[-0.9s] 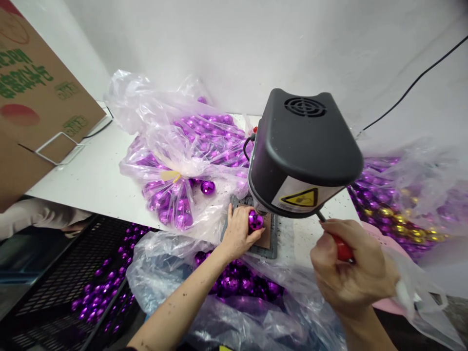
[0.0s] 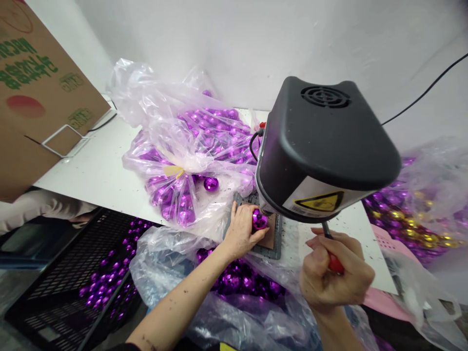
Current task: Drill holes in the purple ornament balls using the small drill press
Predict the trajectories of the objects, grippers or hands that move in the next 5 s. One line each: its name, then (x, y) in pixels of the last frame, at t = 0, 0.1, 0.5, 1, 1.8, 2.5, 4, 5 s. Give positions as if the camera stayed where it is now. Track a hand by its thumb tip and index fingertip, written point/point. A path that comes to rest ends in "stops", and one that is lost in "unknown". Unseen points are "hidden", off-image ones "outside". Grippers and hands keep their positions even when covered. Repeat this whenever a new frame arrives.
red-handled drill press lever: (334, 261) (332, 261) (317, 255) (399, 165) (392, 165) (394, 163) (365, 254) (334, 262)
purple ornament ball: (260, 219) (259, 219) (259, 220) (239, 266) hidden hidden hidden hidden
purple ornament ball: (211, 183) (211, 183) (211, 183) (211, 183) (216, 188) (245, 221) (259, 220) (259, 219)
left hand: (265, 226)/(261, 211) (265, 226)/(262, 210) (264, 227)/(261, 211) (251, 283)/(249, 250) (221, 193)/(222, 180) (253, 225)/(247, 209) (263, 226)/(260, 210) (264, 227)/(263, 211)
right hand: (311, 242)/(309, 242) (309, 243)/(306, 241) (302, 239)/(302, 239) (352, 149)/(356, 156) (352, 149)/(357, 161) (361, 145)/(360, 160) (337, 232)/(338, 225) (309, 244)/(307, 239)

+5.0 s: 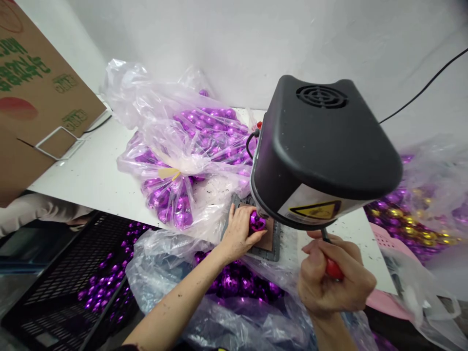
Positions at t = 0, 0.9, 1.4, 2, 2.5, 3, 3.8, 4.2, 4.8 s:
red-handled drill press lever: (332, 267) (402, 170) (397, 170) (391, 169) (391, 168) (391, 167) (392, 168) stops
purple ornament ball: (257, 221) (249, 234) (223, 276) hidden hidden hidden hidden hidden hidden
purple ornament ball: hidden hidden hidden hidden hidden (206, 190) (218, 207) (232, 226) (245, 219)
clear bag of purple balls with yellow tape: (169, 174) (169, 174) (169, 174) (198, 182) (188, 183) (182, 181) stops
left hand: (263, 229)/(261, 213) (259, 248)/(252, 223) (228, 284)/(231, 253) (172, 175)/(175, 179) (192, 201)/(195, 188) (206, 206)/(214, 204) (209, 194)/(225, 203) (227, 217)/(233, 214) (250, 227)/(247, 205)
right hand: (307, 248)/(305, 243) (354, 153)/(355, 160) unknown

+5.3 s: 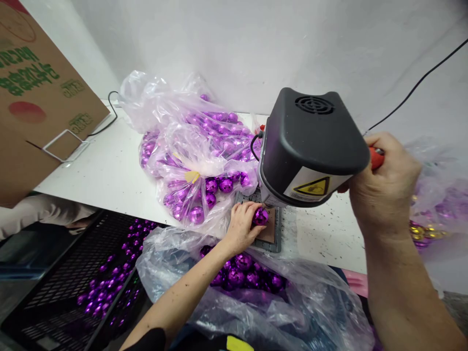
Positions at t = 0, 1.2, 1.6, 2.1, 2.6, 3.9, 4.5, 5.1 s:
red-handled drill press lever: (375, 158) (354, 232) (336, 242) (328, 246) (362, 221) (375, 160) stops
left hand: (264, 225)/(262, 207) (264, 220)/(260, 207) (265, 220)/(261, 208) (264, 220)/(260, 207) (265, 221)/(261, 206) (236, 275)/(240, 253) (237, 293)/(243, 280) (233, 191)/(232, 177)
right hand: (345, 142)/(345, 156) (325, 218)/(331, 213) (315, 230)/(318, 227) (309, 234)/(308, 230) (333, 220)/(328, 213) (342, 143)/(342, 158) stops

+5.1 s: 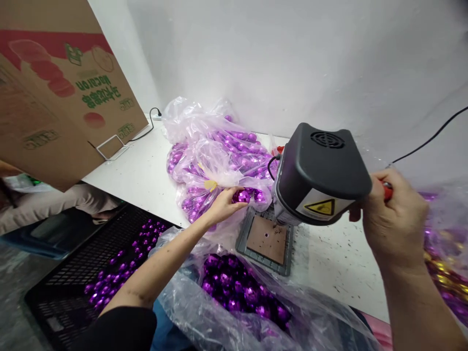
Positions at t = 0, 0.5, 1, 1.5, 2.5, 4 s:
red-handled drill press lever: (386, 192) (388, 191) (389, 189) (388, 189) (362, 257) (336, 269)
purple ornament ball: (243, 197) (249, 225) (262, 229) (269, 231) stops
left hand: (247, 203)/(247, 190) (247, 222)/(252, 217) (269, 235)/(265, 220) (277, 241)/(273, 223) stops
right hand: (358, 172)/(355, 186) (362, 171)/(360, 187) (363, 171)/(361, 187) (362, 170)/(359, 187) (337, 245)/(339, 235) (320, 253)/(319, 254)

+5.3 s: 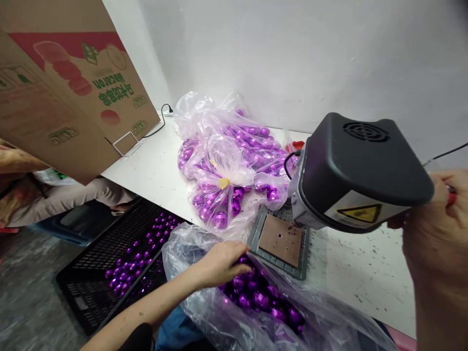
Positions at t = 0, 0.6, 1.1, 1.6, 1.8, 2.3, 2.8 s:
red-handled drill press lever: (450, 196) (448, 196) (452, 197) (452, 195) (454, 196) (452, 195) (455, 219)
purple ornament ball: (238, 193) (237, 198) (250, 227) (267, 230) (275, 230) (285, 234) (285, 233)
left hand: (250, 267)/(254, 251) (238, 206)/(236, 191) (251, 222)/(254, 218) (276, 233)/(272, 219) (282, 238)/(278, 220) (292, 242)/(289, 225) (292, 242)/(290, 225)
right hand: (412, 171)/(399, 187) (408, 172)/(396, 188) (415, 171)/(400, 189) (419, 170)/(405, 191) (422, 169)/(408, 191) (428, 169)/(407, 191) (413, 202)/(401, 207)

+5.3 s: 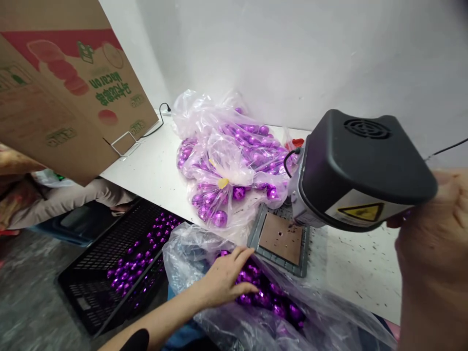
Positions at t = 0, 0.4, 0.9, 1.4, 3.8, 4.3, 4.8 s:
red-handled drill press lever: hidden (435, 184) (437, 189) (439, 185) (352, 272) (454, 198) hidden
purple ornament ball: (239, 193) (240, 193) (263, 227) (268, 224) (286, 231) (270, 259) hidden
left hand: (256, 285)/(256, 249) (246, 195)/(249, 187) (262, 223)/(267, 217) (275, 228)/(271, 215) (293, 243)/(292, 220) (277, 275)/(278, 246) (248, 226)/(242, 226)

